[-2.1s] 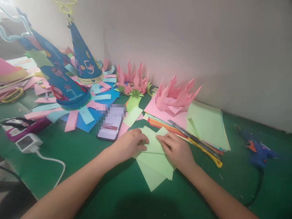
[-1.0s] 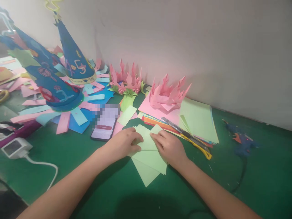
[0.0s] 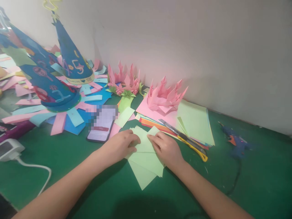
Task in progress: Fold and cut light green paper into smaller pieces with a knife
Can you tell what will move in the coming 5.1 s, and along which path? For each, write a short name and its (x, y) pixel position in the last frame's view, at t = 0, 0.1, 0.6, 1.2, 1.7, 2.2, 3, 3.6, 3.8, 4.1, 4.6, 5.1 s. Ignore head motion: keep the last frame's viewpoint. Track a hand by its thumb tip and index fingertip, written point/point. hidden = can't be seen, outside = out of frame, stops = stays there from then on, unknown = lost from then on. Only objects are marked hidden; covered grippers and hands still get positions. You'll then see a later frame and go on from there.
light green paper sheet: (145, 141) (144, 141) (144, 141) (145, 141) (145, 141) (144, 141) (143, 139) (143, 138) (143, 138) (145, 138) (152, 140) (153, 139)
left hand: (134, 148)/(138, 145) (133, 148)/(138, 145) (126, 148)/(139, 145) (137, 147)/(139, 145) (135, 147)/(144, 153) (130, 149)/(138, 160) (135, 161)/(145, 161) (141, 168)/(152, 157) (143, 167)/(154, 156) (147, 162)/(159, 153) (149, 160)/(160, 152) (147, 158)/(155, 154)
right hand: (153, 138)/(148, 137) (153, 139)/(148, 137) (151, 139)/(149, 139) (151, 140)/(148, 140) (151, 140)/(149, 141) (152, 140)/(148, 139) (151, 140)/(149, 142) (152, 139)/(149, 140) (152, 139)/(147, 140) (156, 140)/(149, 138) (167, 148)/(165, 138) (174, 150)/(169, 142)

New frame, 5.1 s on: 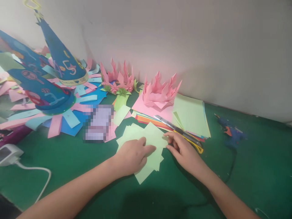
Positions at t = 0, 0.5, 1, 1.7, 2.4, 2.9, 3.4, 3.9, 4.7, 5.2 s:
light green paper sheet: (150, 135) (150, 136) (150, 135) (152, 139) (147, 148) (145, 149) (146, 149) (146, 144) (148, 140) (150, 140)
left hand: (143, 154)/(152, 149) (139, 151)/(144, 154) (145, 142)/(145, 127) (142, 141)/(146, 124) (137, 139)/(143, 144) (140, 140)/(142, 143) (139, 139)/(142, 142) (141, 138)/(144, 142) (143, 139)/(145, 135) (142, 139)/(145, 141)
right hand: (170, 144)/(164, 137) (169, 148)/(161, 150) (160, 147)/(158, 135) (164, 144)/(171, 126) (161, 159)/(152, 162) (160, 157)/(148, 161) (163, 155)/(153, 154) (158, 146)/(155, 149) (154, 139)/(156, 140) (153, 138)/(157, 140)

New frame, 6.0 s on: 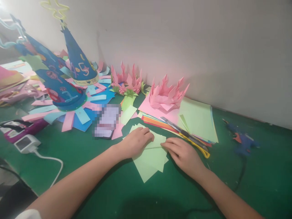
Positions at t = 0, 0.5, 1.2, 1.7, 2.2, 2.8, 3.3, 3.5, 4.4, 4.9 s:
left hand: (149, 139)/(151, 141) (148, 139)/(151, 141) (148, 140)/(152, 143) (149, 141)/(151, 143) (149, 146)/(156, 147) (150, 147)/(157, 149) (152, 148)/(156, 151) (152, 148)/(155, 151) (150, 148)/(158, 149) (150, 148)/(159, 146)
right hand: (169, 146)/(161, 147) (169, 149)/(159, 147) (167, 150)/(157, 148) (165, 150)/(154, 149) (171, 149)/(159, 146) (170, 150)/(159, 147) (167, 151)/(157, 149) (169, 151)/(159, 151) (176, 147)/(164, 145) (166, 153)/(160, 146)

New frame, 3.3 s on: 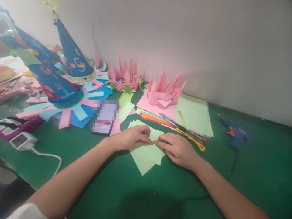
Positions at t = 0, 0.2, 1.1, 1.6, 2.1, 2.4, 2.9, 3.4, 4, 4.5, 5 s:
left hand: (150, 143)/(153, 146) (150, 142)/(153, 146) (148, 142)/(156, 143) (148, 143)/(157, 141) (148, 142)/(157, 142) (149, 143)/(157, 145) (148, 142)/(155, 146) (146, 143)/(151, 143) (146, 143)/(152, 143) (143, 140)/(156, 136) (142, 139)/(152, 141)
right hand: (165, 145)/(154, 143) (167, 145)/(157, 145) (173, 141)/(161, 139) (164, 147)/(158, 141) (162, 148)/(159, 143) (162, 148)/(158, 145) (163, 148)/(158, 146) (162, 148)/(157, 148) (157, 150)/(152, 148) (153, 152)/(149, 148) (152, 152)/(148, 146)

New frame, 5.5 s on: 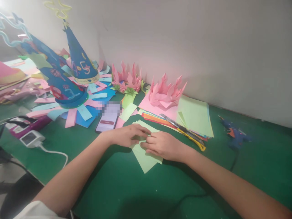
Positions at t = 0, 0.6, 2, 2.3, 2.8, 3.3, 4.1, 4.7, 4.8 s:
yellow utility knife: (183, 131) (183, 131) (177, 139) (177, 142) (177, 143) (177, 144) (175, 145) (173, 146) (172, 147)
left hand: (137, 139)/(152, 142) (142, 141)/(152, 140) (137, 139)/(148, 137) (141, 142)/(146, 138) (141, 134)/(145, 137) stops
right hand: (146, 151)/(145, 147) (170, 147)/(164, 145) (179, 142)/(167, 137) (177, 146)/(164, 140) (180, 145)/(165, 142) (182, 146)/(167, 144) (178, 147)/(163, 145) (174, 148)/(159, 144) (174, 149)/(158, 144)

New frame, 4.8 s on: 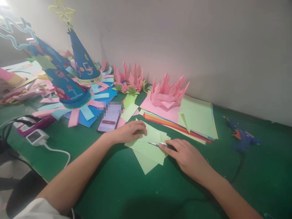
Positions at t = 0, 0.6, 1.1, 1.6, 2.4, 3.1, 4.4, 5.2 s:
light green paper sheet: (151, 136) (151, 136) (151, 136) (151, 136) (151, 136) (152, 136) (173, 119) (187, 115)
yellow utility knife: (174, 148) (173, 148) (170, 150) (168, 150) (166, 150) (164, 151) (165, 153) (164, 150)
left hand: (143, 136)/(146, 137) (136, 137)/(148, 138) (134, 138)/(148, 138) (132, 137)/(148, 138) (138, 133)/(148, 137) (142, 139)/(149, 133) (134, 114)/(134, 109) (133, 115)/(138, 115)
right hand: (176, 150)/(160, 145) (174, 150)/(159, 145) (170, 151)/(156, 146) (168, 151)/(154, 146) (166, 152)/(151, 147) (165, 154)/(152, 149) (190, 127)/(186, 125) (167, 153)/(160, 146)

